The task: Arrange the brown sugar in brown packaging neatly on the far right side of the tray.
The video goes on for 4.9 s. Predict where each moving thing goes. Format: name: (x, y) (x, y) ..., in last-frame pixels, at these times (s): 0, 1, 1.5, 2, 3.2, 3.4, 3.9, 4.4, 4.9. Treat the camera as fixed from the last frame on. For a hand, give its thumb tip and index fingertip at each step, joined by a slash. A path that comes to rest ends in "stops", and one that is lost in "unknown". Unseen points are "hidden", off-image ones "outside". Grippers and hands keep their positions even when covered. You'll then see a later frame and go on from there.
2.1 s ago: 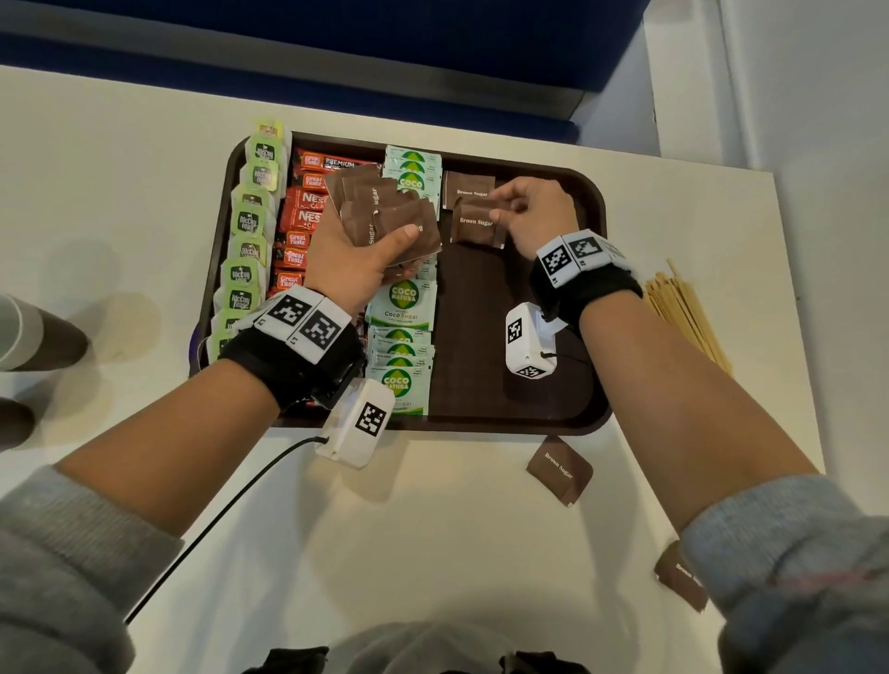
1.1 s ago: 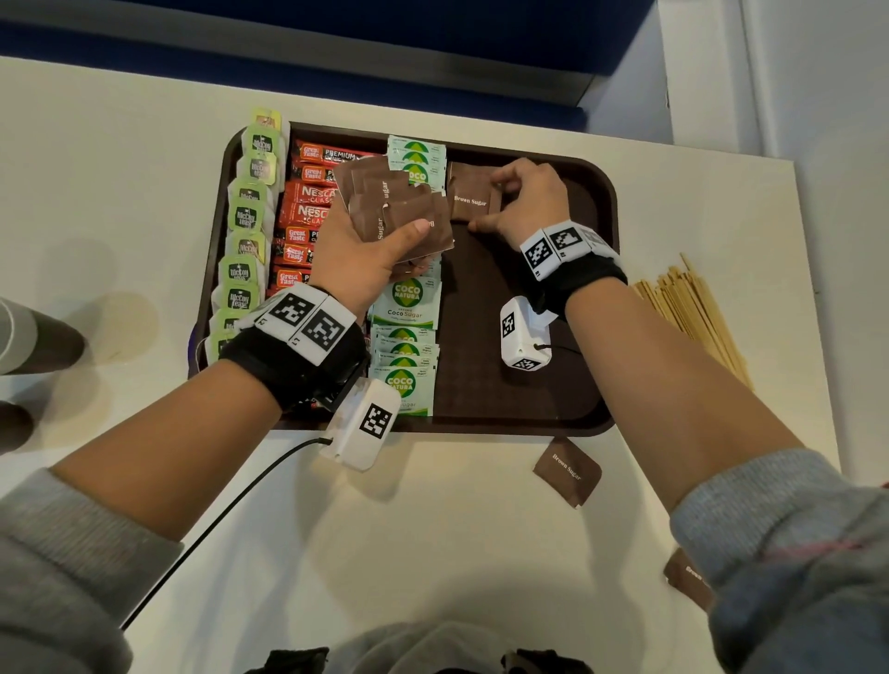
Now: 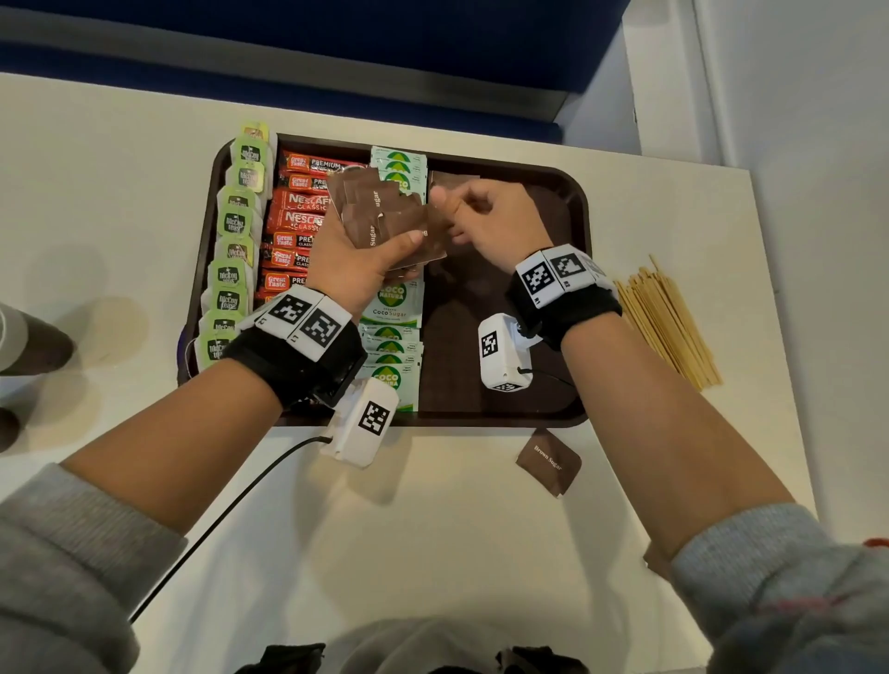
brown sugar packet: hidden (444, 256) (444, 220) (458, 221) (455, 219) hidden hidden hidden hidden
brown sugar packet: hidden hidden hidden hidden (409, 226) (416, 223) (431, 206) (454, 223) (454, 225)
left hand: (427, 230)/(399, 202) (425, 247)/(400, 212) (405, 243)/(389, 222) (408, 237)/(381, 211) (420, 236)/(395, 208) (426, 243)/(403, 213) (414, 234)/(398, 217) (405, 245)/(386, 226) (404, 246)/(388, 230)
right hand: (431, 193)/(437, 208) (421, 230)/(421, 192) (463, 217)/(451, 194) (476, 206)/(465, 190) (448, 197)/(460, 193) (419, 222)/(430, 231) (436, 221)/(445, 193) (457, 221)/(464, 219) (465, 223)/(473, 212)

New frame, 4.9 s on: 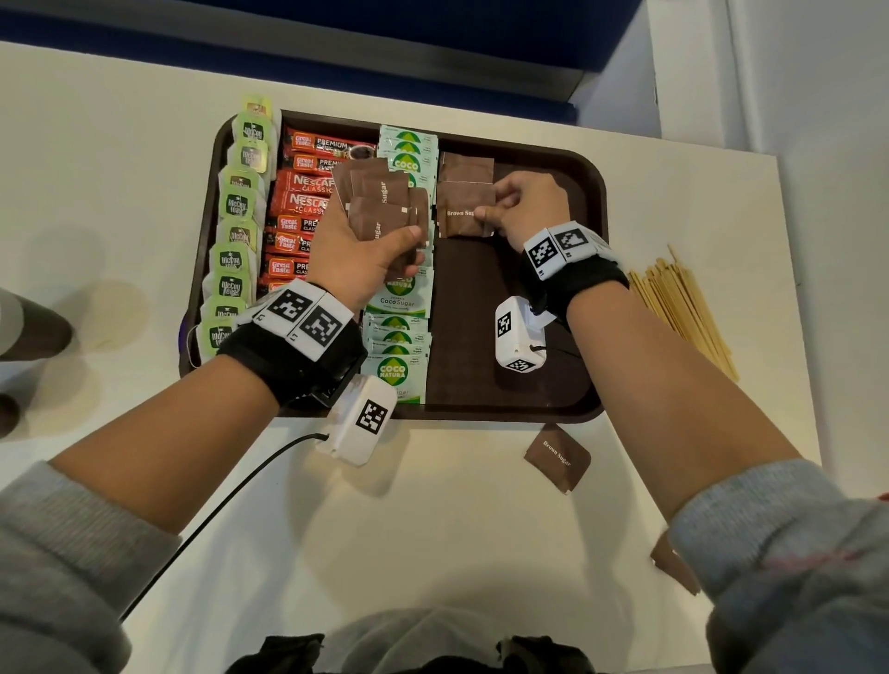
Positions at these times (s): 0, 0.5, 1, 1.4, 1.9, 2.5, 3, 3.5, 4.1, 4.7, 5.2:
stack of brown sugar packets: (379, 202) (379, 202) (382, 204) (393, 209) (388, 204) (380, 206) (384, 198) (383, 202) (398, 216) (386, 222) (389, 225)
brown sugar packet: hidden hidden hidden hidden (430, 241) (461, 221) (465, 226) (461, 229) (467, 241) stops
brown sugar packet: hidden hidden hidden hidden hidden hidden hidden hidden hidden (429, 237) (459, 212)
left hand: (414, 232)/(397, 215) (414, 232)/(403, 217) (420, 233)/(406, 212) (446, 255)/(415, 211) (423, 220)/(397, 189) (402, 228)/(379, 195) (407, 224)/(382, 189) (408, 227)/(387, 194) (425, 238)/(400, 209) (436, 238)/(412, 209) (411, 221)/(394, 202)
right hand: (477, 208)/(486, 197) (473, 212)/(491, 199) (473, 203)/(497, 187) (413, 230)/(439, 217) (441, 233)/(438, 217) (465, 209)/(473, 203) (476, 223)/(482, 211) (475, 231)/(486, 218) (450, 190)/(464, 198) (443, 229)/(430, 187) (462, 194)/(476, 184)

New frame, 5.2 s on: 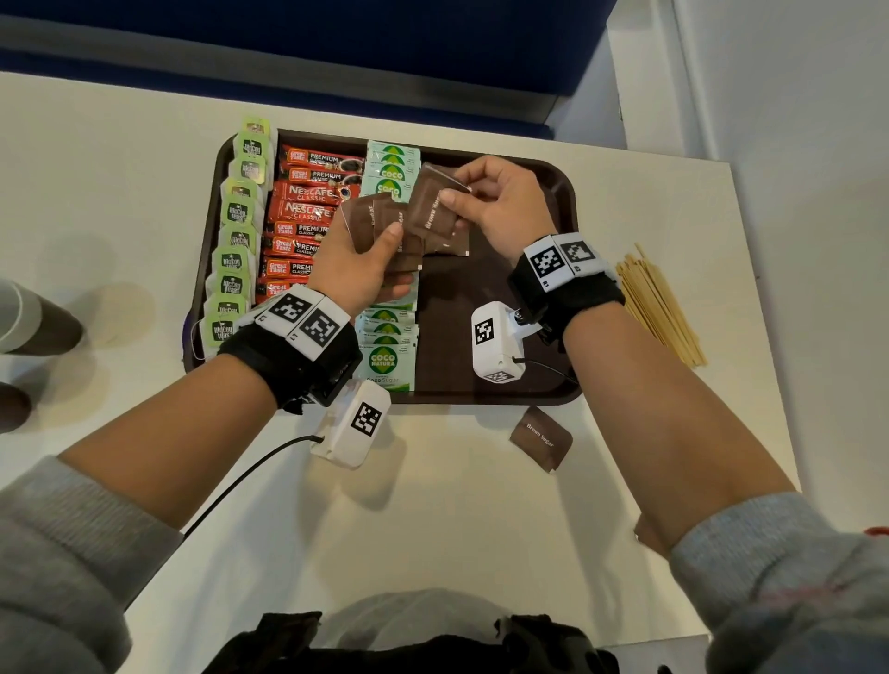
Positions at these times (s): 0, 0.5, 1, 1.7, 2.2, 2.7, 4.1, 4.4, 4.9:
brown sugar packet: (436, 204) (429, 233) (447, 250) (442, 242) (452, 248) (452, 248) hidden hidden hidden
brown sugar packet: hidden hidden hidden hidden hidden (422, 241) (444, 258) stops
left hand: (396, 220)/(381, 205) (400, 232)/(381, 209) (392, 224)/(377, 202) (393, 229)/(377, 211) (401, 232)/(381, 213) (398, 221)/(385, 211) (381, 228)/(370, 220) stops
right hand: (442, 196)/(453, 186) (430, 228)/(442, 234) (457, 252)/(463, 242) (449, 244)/(469, 232) (449, 214)/(471, 213) (423, 218)/(432, 206) (454, 253)/(467, 242) (452, 257)/(471, 237) (456, 255)/(477, 233)

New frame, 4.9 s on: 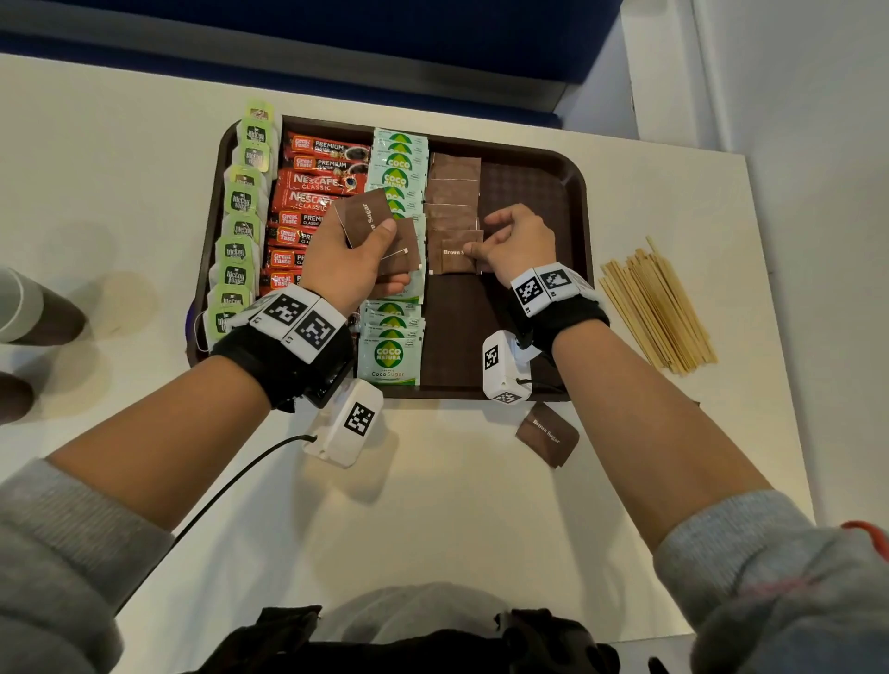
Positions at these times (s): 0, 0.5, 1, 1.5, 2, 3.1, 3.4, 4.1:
stack of brown sugar packets: (378, 229) (387, 234) (392, 258) (392, 255) (386, 257) (390, 260) (405, 264) (394, 261)
brown sugar packet: hidden hidden (421, 250) (454, 234) (457, 266) (452, 264) (458, 265) hidden
left hand: (391, 218)/(379, 209) (406, 228)/(391, 218) (436, 266)/(408, 240) (412, 245)/(401, 232) (405, 245)/(391, 232) (405, 253)/(393, 233) (423, 274)/(394, 231) (403, 258)/(393, 233)
right hand: (463, 247)/(485, 225) (458, 214)/(479, 209) (426, 234)/(430, 223) (467, 227)/(472, 223) (468, 264)/(475, 260) (463, 261)/(484, 245) (463, 226)/(480, 225) (476, 245)/(464, 232)

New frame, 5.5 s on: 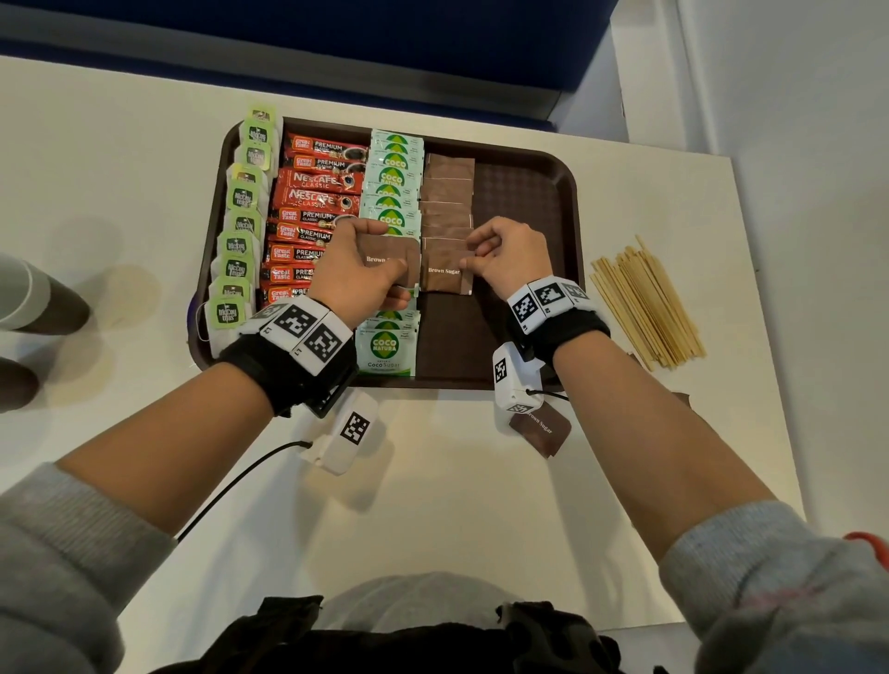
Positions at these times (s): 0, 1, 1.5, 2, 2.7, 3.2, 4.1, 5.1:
brown sugar packet: (542, 428) (542, 428) (542, 428) (542, 428) (542, 428) (580, 447) hidden hidden
brown sugar packet: hidden hidden hidden hidden hidden (710, 540) (704, 500) (715, 457)
left hand: (398, 263)/(382, 231) (436, 282)/(433, 250) (451, 328)/(445, 287) (449, 335)/(447, 289) (525, 413)/(541, 363) (565, 458)/(581, 420) (638, 422)/(620, 375) (687, 410)/(694, 391)
right hand: (459, 259)/(467, 244) (465, 274)/(467, 270) (467, 282)/(471, 267) (463, 281)/(469, 265) (553, 347)/(564, 325) (667, 503)/(746, 444) (668, 513)/(702, 483) (714, 414)/(704, 411)

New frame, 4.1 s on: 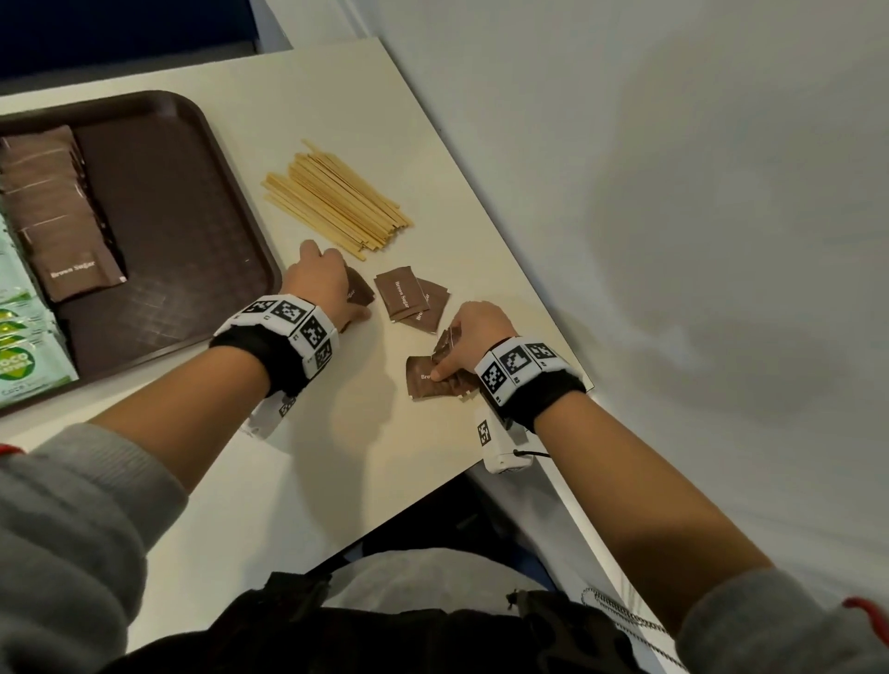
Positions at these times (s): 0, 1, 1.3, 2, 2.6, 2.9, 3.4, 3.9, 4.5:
brown sugar packet: (400, 292) hidden hidden (401, 288) (416, 352) (408, 375) (423, 373) (391, 325) (181, 300)
brown sugar packet: (426, 307) hidden hidden (413, 332) hidden hidden hidden hidden hidden
brown sugar packet: (449, 350) (410, 305) hidden hidden hidden hidden hidden hidden hidden
small bunch of brown sugar packets: hidden (386, 303) (379, 301) (327, 311) (346, 319) (346, 331) (387, 396) (336, 364) (119, 327)
left hand: (368, 312)/(336, 278) (379, 277)/(381, 257) (399, 259)/(389, 267) (348, 305)/(316, 277) (369, 315)/(337, 286) (379, 327)/(340, 295) (401, 420)/(397, 365) (362, 378)/(339, 349) (99, 300)/(130, 293)
right hand: (425, 378)/(456, 338) (391, 268)/(400, 271) (375, 257)/(370, 262) (394, 317)/(418, 303) (428, 389)/(425, 345) (427, 414)/(413, 359) (419, 399)/(416, 360) (398, 341)/(397, 303) (169, 311)/(177, 281)

